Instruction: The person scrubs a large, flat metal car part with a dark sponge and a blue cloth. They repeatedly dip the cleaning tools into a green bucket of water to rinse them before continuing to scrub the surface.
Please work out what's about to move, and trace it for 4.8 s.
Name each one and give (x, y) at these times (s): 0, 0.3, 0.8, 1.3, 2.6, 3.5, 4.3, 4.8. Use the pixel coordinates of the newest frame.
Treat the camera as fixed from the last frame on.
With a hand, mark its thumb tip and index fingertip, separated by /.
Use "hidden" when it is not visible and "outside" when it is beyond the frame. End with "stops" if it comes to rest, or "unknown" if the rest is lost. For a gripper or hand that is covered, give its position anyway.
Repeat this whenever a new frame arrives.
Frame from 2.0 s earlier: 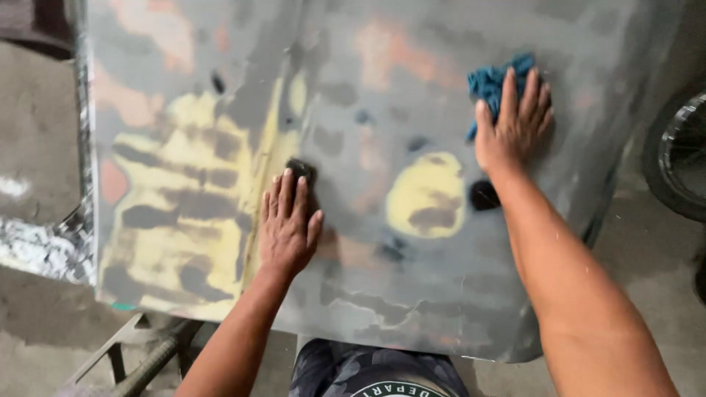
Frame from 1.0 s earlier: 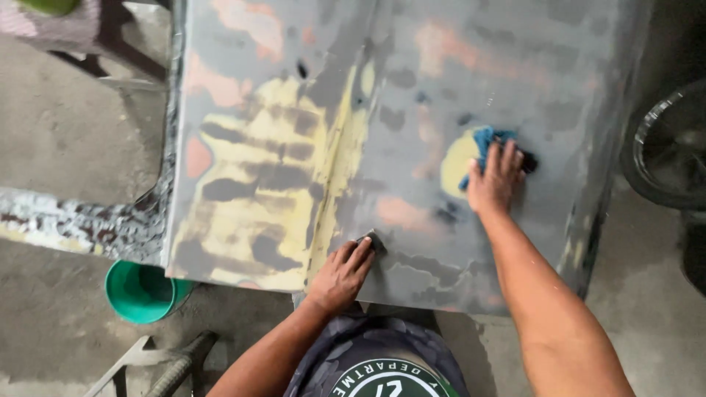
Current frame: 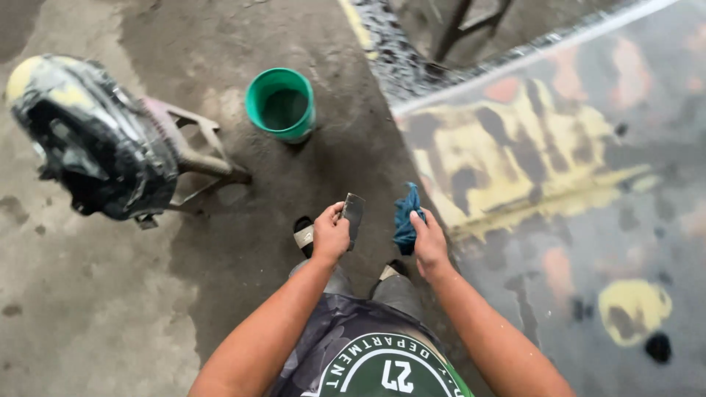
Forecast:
dark sanding sponge: (352, 218) (290, 174) (229, 111) (245, 109) hidden hidden hidden (275, 121)
blue cloth: (407, 218) (299, 164) (243, 102) hidden (291, 114) (288, 109) (286, 121) (292, 102)
left hand: (344, 219)/(349, 203) (286, 176)/(285, 157) (231, 121)/(229, 106) (243, 112)/(239, 105) (288, 127)/(288, 124) (294, 121)/(294, 117) (280, 127)/(286, 126) (276, 122)/(273, 121)
right hand: (413, 215)/(410, 207) (309, 156)/(302, 151) (243, 112)/(241, 90) (301, 106)/(300, 99) (286, 98)/(284, 96) (284, 100)/(290, 101) (280, 102)/(281, 99) (289, 102)/(295, 95)

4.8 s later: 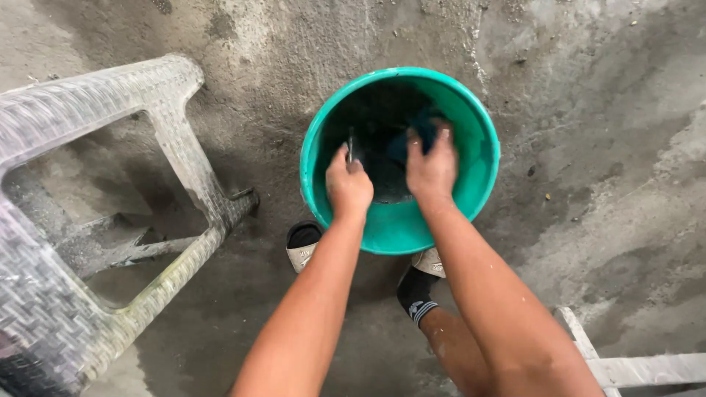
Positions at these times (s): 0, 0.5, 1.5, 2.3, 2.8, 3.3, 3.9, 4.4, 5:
dark sanding sponge: (352, 150) (352, 149) hidden outside outside outside outside outside outside
blue cloth: (417, 137) (391, 201) hidden outside outside outside outside outside outside
right hand: (411, 133)/(433, 119) (405, 231)/(409, 216) unknown

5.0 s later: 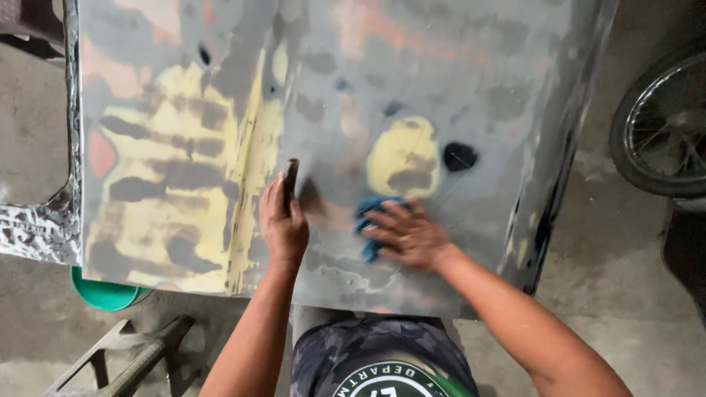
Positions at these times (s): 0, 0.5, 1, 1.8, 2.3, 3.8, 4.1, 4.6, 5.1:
dark sanding sponge: (290, 184) (344, 147) (327, 84) (379, 75) (385, 80) (388, 194) (353, 133) (340, 173) (383, 168)
blue cloth: (378, 224) (470, 119) (473, 114) (474, 114) (474, 117) (474, 120) (473, 119) (412, 153) (460, 130)
left hand: (290, 199)/(281, 174) (368, 181)/(347, 139) (375, 122)/(346, 82) (414, 122)/(405, 76) (417, 126)/(402, 76) (393, 241)/(400, 196) (382, 178)/(366, 131) (363, 213)/(349, 172) (385, 220)/(395, 178)
right hand: (383, 247)/(367, 223) (442, 137)/(467, 107) (446, 135)/(466, 108) (450, 132)/(477, 104) (454, 132)/(474, 110) (453, 132)/(475, 112) (454, 132)/(477, 113) (417, 165)/(431, 138) (436, 146)/(461, 123)

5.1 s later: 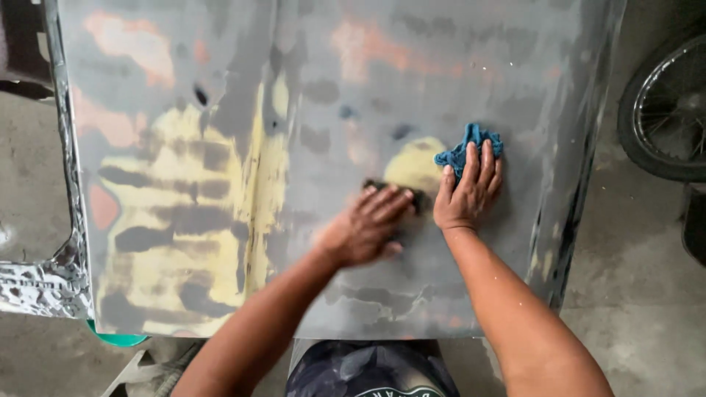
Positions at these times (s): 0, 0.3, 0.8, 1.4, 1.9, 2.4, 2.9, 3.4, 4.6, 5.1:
dark sanding sponge: (394, 196) (378, 141) (409, 158) (301, 149) (315, 152) (373, 146) (365, 220) (385, 242) (365, 151) (389, 129)
blue cloth: (471, 150) (469, 149) (471, 148) (470, 148) (470, 149) (471, 147) (469, 150) (469, 150) (525, 176) (526, 179)
left hand: (402, 252)/(408, 206) (410, 190)/(396, 139) (412, 205)/(428, 169) (351, 193)/(333, 154) (367, 191)/(341, 151) (407, 192)/(393, 149) (396, 265)/(382, 220) (412, 294)/(403, 249) (418, 194)/(396, 156) (440, 163)/(418, 123)
right hand: (448, 168)/(472, 143) (446, 170)/(473, 145) (450, 168)/(471, 142) (447, 171)/(469, 146) (449, 168)/(471, 144) (450, 167)/(471, 144) (448, 170)/(470, 146) (449, 171)/(471, 146) (505, 199)/(524, 173) (510, 198)/(528, 172)

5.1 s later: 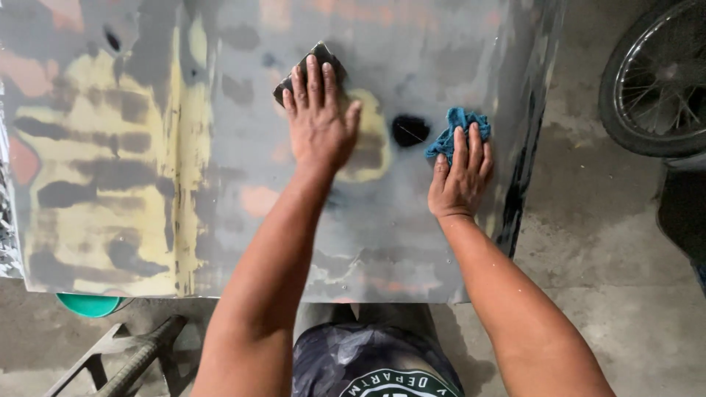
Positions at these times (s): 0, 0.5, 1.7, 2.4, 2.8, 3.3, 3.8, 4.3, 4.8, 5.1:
dark sanding sponge: (310, 76) (258, 142) (375, 221) (360, 224) (451, 154) (460, 134) (466, 80) (461, 52) (393, 38) (448, 21)
blue cloth: (459, 133) (458, 135) (359, 194) (328, 181) (304, 158) (275, 103) (277, 83) stops
left hand: (368, 114)/(341, 70) (305, 161)/(267, 132) (359, 215)/(349, 175) (328, 176)/(315, 153) (308, 162)/(305, 149) (318, 122)/(291, 82) (315, 111)/(284, 61) (316, 107)/(289, 61) (321, 109)/(288, 62) (322, 110)/(288, 62)
right hand: (442, 154)/(461, 126) (439, 157)/(459, 129) (353, 262)/(347, 231) (363, 248)/(354, 218) (432, 172)/(443, 138) (439, 150)/(444, 126) (444, 107)/(455, 71) (427, 76)/(438, 43) (380, 74)/(384, 35) (413, 56)/(415, 20)

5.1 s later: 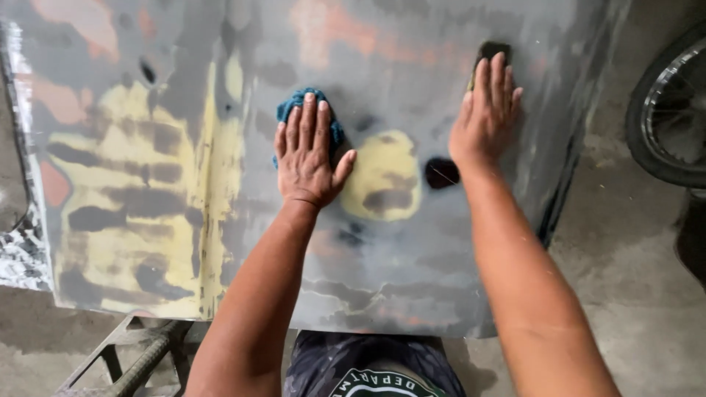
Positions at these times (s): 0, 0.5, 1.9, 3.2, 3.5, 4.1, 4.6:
dark sanding sponge: (490, 68) (480, 73) (376, 178) (467, 112) (460, 144) (467, 149) (396, 233)
right hand: (449, 99)/(455, 64) (459, 100)/(470, 68) (396, 196)/(386, 171) (422, 148)/(462, 112) (442, 184)/(453, 148) (440, 189)/(460, 152) (396, 276)/(399, 237)

